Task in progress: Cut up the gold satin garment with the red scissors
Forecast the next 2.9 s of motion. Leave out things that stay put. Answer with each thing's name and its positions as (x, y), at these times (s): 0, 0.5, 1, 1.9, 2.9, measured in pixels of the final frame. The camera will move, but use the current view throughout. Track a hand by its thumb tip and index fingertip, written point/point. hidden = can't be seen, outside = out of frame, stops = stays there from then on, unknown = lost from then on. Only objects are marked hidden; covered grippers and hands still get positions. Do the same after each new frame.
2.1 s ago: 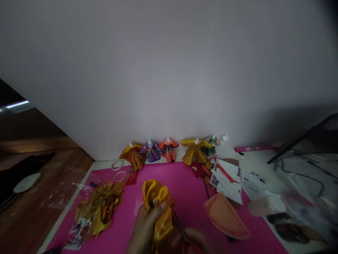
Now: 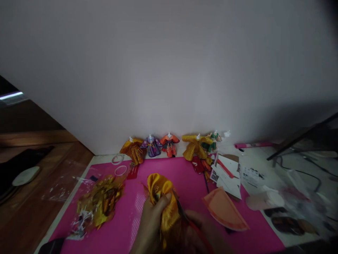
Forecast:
right hand: (183, 228)/(169, 227) (180, 230)/(168, 228) (174, 232)/(167, 228) unknown

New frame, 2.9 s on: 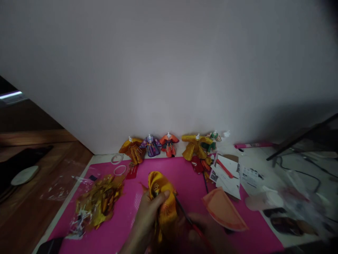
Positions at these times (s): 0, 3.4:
left hand: (171, 191)/(169, 196) (176, 199)/(175, 202)
right hand: (184, 231)/(180, 222) (187, 228)/(178, 231)

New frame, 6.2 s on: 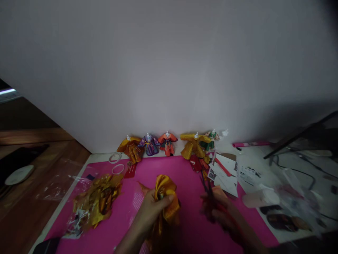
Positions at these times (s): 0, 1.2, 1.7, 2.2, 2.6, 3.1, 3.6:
gold satin garment: (166, 207) (172, 220) (174, 213) (175, 209) (177, 202) stops
red-handled scissors: (212, 200) (203, 200) (205, 195) (207, 190) (204, 195) (199, 195) (198, 193)
left hand: (174, 196)/(172, 199) (173, 225)/(179, 208) (169, 206)/(173, 202) (173, 226)/(178, 210) (170, 196)/(172, 191) (179, 198)/(183, 193) (176, 193)/(176, 186)
right hand: (209, 214)/(199, 199) (196, 210)/(189, 199) (197, 204)/(190, 191) (200, 201)/(193, 187) (192, 203)/(189, 189) (185, 200)/(182, 189) (183, 192)/(181, 184)

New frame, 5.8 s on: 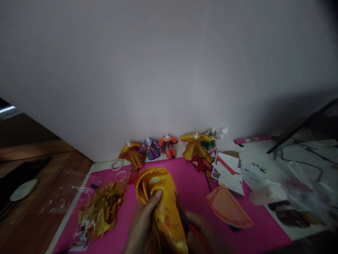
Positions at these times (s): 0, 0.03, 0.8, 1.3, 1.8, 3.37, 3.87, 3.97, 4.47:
gold satin garment: (164, 206) (164, 206) (164, 206) (164, 207) (163, 206) (162, 211) (163, 213) (164, 213) (167, 213)
left hand: (164, 190)/(163, 190) (164, 190)/(163, 189) (163, 190)/(161, 188) (162, 190)/(159, 188) (164, 191)/(161, 187) (162, 195)/(162, 193) (165, 198)/(164, 195) (165, 198)/(166, 195) (169, 199)/(168, 195)
right hand: (178, 225)/(162, 216) (180, 228)/(162, 217) (190, 240)/(165, 223) (191, 241)/(166, 235) (201, 241)/(168, 242) outside (180, 234)/(171, 243) (178, 234)/(169, 242) (180, 241)/(165, 239)

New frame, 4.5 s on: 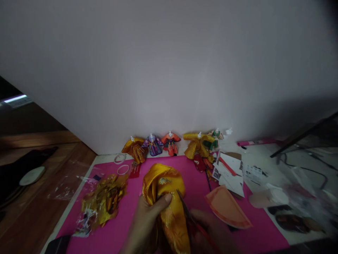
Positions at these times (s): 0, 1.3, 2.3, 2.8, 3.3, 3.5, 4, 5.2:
left hand: (173, 193)/(172, 189) (172, 193)/(170, 188) (170, 194)/(168, 191) (171, 195)/(168, 191) (175, 200)/(172, 196) (175, 200)/(174, 196) (175, 200)/(174, 194) (174, 198)/(171, 193)
right hand: (184, 231)/(168, 230) (180, 225)/(168, 227) (186, 236)/(174, 237) (185, 236)/(174, 237) (179, 215)/(163, 226) (179, 216)/(163, 225) (180, 219)/(167, 227) (186, 240)/(168, 231)

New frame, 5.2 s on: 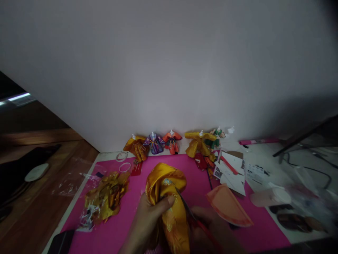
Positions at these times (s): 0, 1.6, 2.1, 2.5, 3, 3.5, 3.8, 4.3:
gold satin garment: (172, 207) (167, 204) (168, 202) (179, 204) (178, 206) (180, 211) (180, 209) (182, 203)
red-handled scissors: (193, 217) (193, 218) (221, 198) (199, 192) (198, 184) (207, 183) (209, 183) (211, 176)
left hand: (175, 195)/(173, 190) (169, 191)/(166, 193) (172, 194)/(170, 190) (184, 205)/(187, 195) (184, 217)/(189, 194) (180, 212)/(180, 206) (177, 198)/(179, 197) (173, 228)/(179, 198)
right hand: (188, 236)/(170, 227) (185, 221)/(173, 225) (209, 206)/(204, 188) (191, 198)/(184, 180) (192, 194)/(187, 183) (195, 192)/(192, 180) (197, 190)/(194, 180) (200, 182)/(199, 172)

